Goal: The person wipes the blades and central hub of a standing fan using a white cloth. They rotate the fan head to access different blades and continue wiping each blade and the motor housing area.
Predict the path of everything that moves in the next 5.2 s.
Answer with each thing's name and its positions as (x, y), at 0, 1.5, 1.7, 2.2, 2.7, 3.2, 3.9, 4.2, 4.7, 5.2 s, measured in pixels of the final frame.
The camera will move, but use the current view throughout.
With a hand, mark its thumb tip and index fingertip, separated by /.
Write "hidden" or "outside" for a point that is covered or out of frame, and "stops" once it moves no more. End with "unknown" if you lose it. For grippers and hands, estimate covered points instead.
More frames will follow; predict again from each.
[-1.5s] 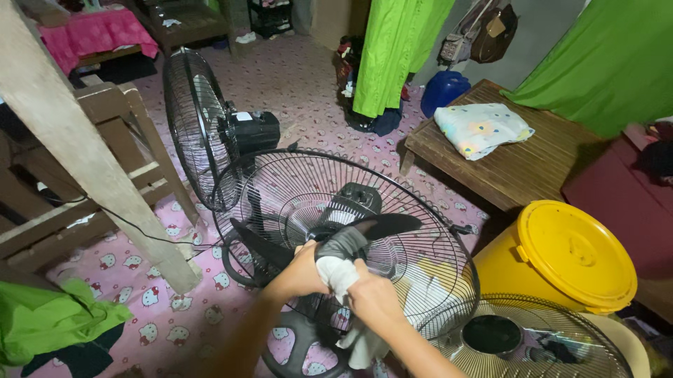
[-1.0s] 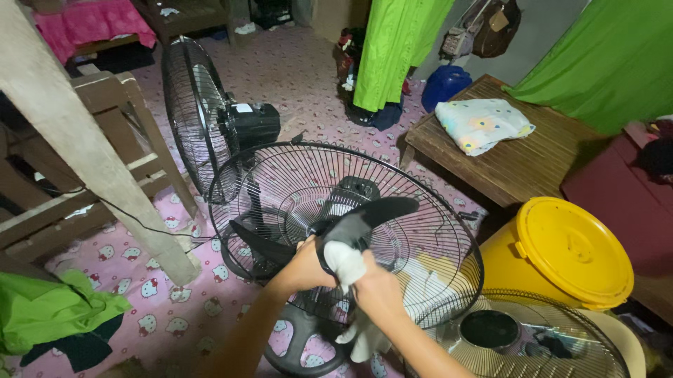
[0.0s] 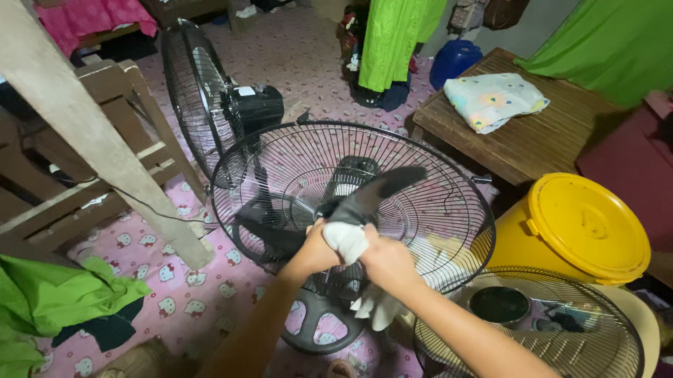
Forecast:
white cloth: (347, 247) (367, 277) (359, 282) (343, 270) (343, 278) (334, 261) (338, 304) (372, 258) (366, 266) (372, 272)
black three-blade fan rotor: (342, 218) (335, 230) (342, 228) (341, 224) (340, 218) (344, 223) (349, 229) (346, 235) stops
left hand: (351, 258)/(346, 226) (321, 177)/(334, 172) (346, 171)/(363, 182) (350, 169)/(363, 186) (343, 167)/(357, 184) (345, 169)/(358, 185) (347, 170)/(361, 185) (352, 172)/(363, 187) (355, 171)/(365, 188) (348, 174)/(360, 190)
right hand: (368, 249)/(365, 234) (368, 286)/(382, 287) (364, 277)/(376, 276) (345, 259)/(359, 258) (342, 260)/(356, 259) (323, 278)/(338, 276) (340, 317)/(355, 311) (362, 268)/(376, 263) (366, 278)/(374, 272) (368, 288)/(380, 282)

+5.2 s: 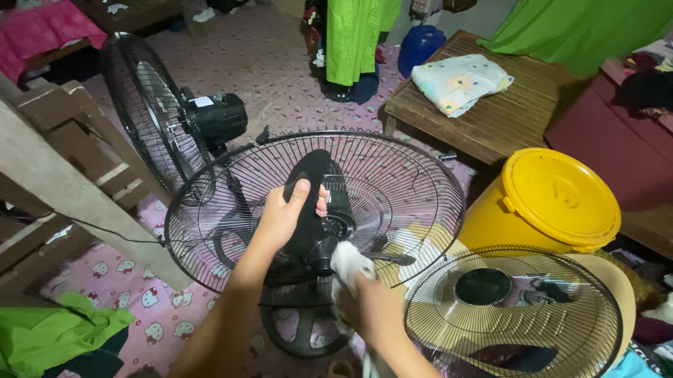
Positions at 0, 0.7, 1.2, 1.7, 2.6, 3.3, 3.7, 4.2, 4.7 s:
white cloth: (347, 275) (325, 273) (332, 281) (329, 320) (345, 284) (346, 290) (322, 317) (324, 313) (346, 286)
left hand: (306, 181)/(322, 195) (322, 174)/(335, 189) (324, 174)/(336, 189) (322, 174)/(334, 190) (316, 174)/(330, 188) (331, 174)/(342, 190) (304, 174)/(322, 188) (282, 182)/(305, 195) (300, 181)/(318, 194)
right hand: (344, 292)/(356, 283) (331, 295)/(338, 286) (332, 301)/(344, 302) (329, 314)/(334, 305) (336, 307)/(350, 308) (349, 301)/(354, 300) (320, 315)/(331, 305) (322, 318)/(336, 314) (339, 313)/(348, 308)

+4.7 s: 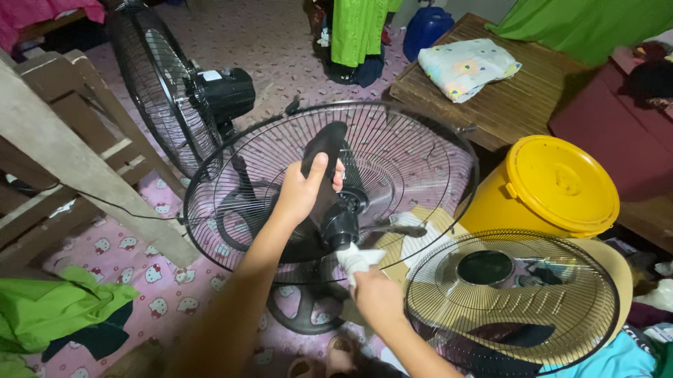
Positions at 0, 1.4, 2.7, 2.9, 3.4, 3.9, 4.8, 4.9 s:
white cloth: (359, 262) (341, 273) (412, 300) (396, 307) (356, 311) (444, 272) (347, 251) (342, 236)
black three-blade fan rotor: (334, 218) (337, 216) (329, 224) (333, 223) (332, 223) (331, 220) (316, 214) (314, 212)
left hand: (322, 154)/(338, 169) (301, 157)/(322, 168) (296, 159)/(317, 170) (296, 160)/(318, 171) (292, 161)/(315, 171) (293, 157)/(317, 168) stops
right hand: (352, 288)/(360, 284) (336, 289)/(339, 281) (456, 265)/(433, 250) (430, 299)/(407, 286) (385, 300)/(370, 288) (444, 240)/(433, 220) (354, 218)/(351, 202) (355, 222)/(353, 213)

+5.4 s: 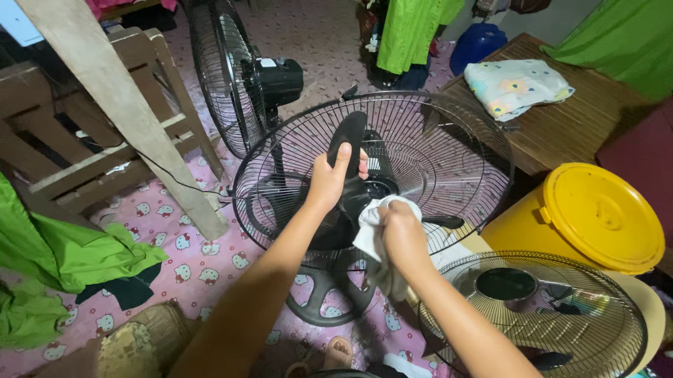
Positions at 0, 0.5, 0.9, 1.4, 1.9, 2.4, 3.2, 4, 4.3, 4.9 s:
white cloth: (375, 233) (377, 231) (363, 235) (363, 229) (368, 230) (357, 231) (356, 232) (374, 251) (362, 227) (366, 229)
right hand: (384, 214)/(383, 210) (387, 209)/(387, 212) (380, 217)/(375, 211) (366, 230)/(365, 210) (365, 218)/(376, 205) (353, 223)/(365, 209) (347, 234)/(356, 217) (369, 215)/(382, 209) (350, 245)/(358, 228) (362, 224)/(375, 219)

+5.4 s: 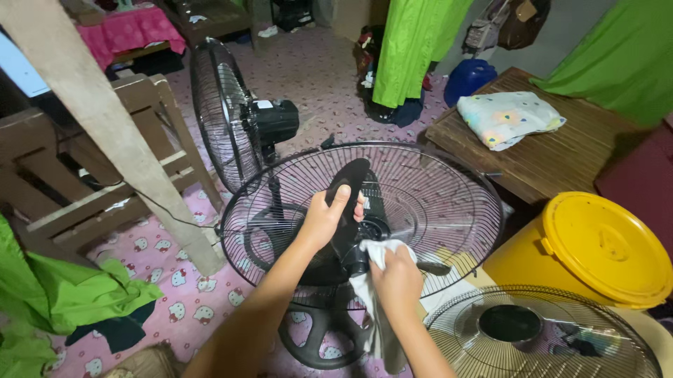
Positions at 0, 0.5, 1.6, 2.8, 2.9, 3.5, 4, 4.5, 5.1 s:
white cloth: (372, 289) (377, 302) (347, 250) (338, 267) (343, 240) (354, 237) (349, 232) (336, 277) (333, 280)
black three-blade fan rotor: (345, 247) (353, 247) (343, 202) (342, 191) (312, 257) (334, 195) (313, 257) (335, 220) (335, 229)
left hand: (347, 186)/(360, 202) (346, 186)/(359, 202) (324, 178)/(358, 189) (324, 174)/(353, 180) (326, 175)/(355, 183) (328, 174)/(358, 180) (330, 173)/(357, 180) (313, 174)/(352, 190) (312, 173)/(347, 196)
right hand: (371, 261)/(380, 253) (379, 281)/(381, 263) (344, 255)/(337, 234) (349, 235)/(339, 218) (359, 199)/(351, 182) (371, 187)/(366, 173) (368, 179)/(361, 166) (346, 266)/(341, 248) (346, 275)/(342, 257)

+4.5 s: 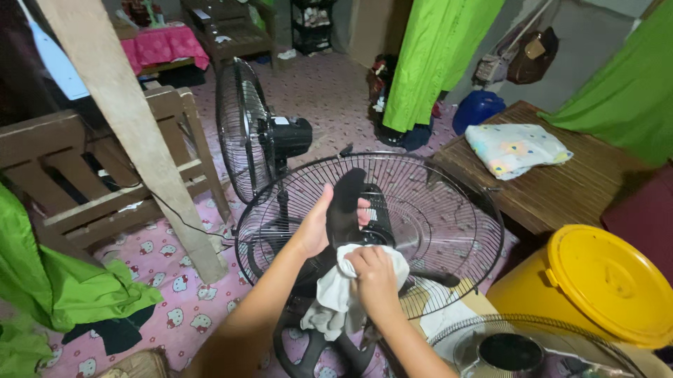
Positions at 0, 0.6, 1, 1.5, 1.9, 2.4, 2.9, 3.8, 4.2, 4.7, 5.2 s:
white cloth: (342, 286) (339, 289) (419, 307) (421, 364) (410, 314) (377, 284) (365, 296) (357, 296) (376, 308) (351, 315) (363, 260)
black three-blade fan rotor: (343, 231) (343, 240) (354, 250) (359, 266) (353, 263) (346, 252) (343, 255) (347, 255) (355, 258) (348, 254) (347, 192)
left hand: (326, 186)/(362, 203) (325, 185)/(357, 209) (342, 177)/(371, 199) (291, 297)/(284, 265) (319, 224)/(326, 217) (350, 201)/(360, 215) (343, 201)/(354, 217) (361, 200)/(368, 215) (358, 199)/(366, 215) (357, 198)/(366, 215) (328, 191)/(363, 203)
right hand: (352, 276)/(348, 258) (351, 285)/(348, 267) (461, 286)/(450, 274) (430, 352)/(429, 343) (422, 310)/(426, 299) (362, 268)/(365, 257) (367, 282)/(372, 260) (362, 271)/(374, 255) (384, 283)/(382, 264) (366, 275)/(364, 260) (372, 202)/(382, 188)

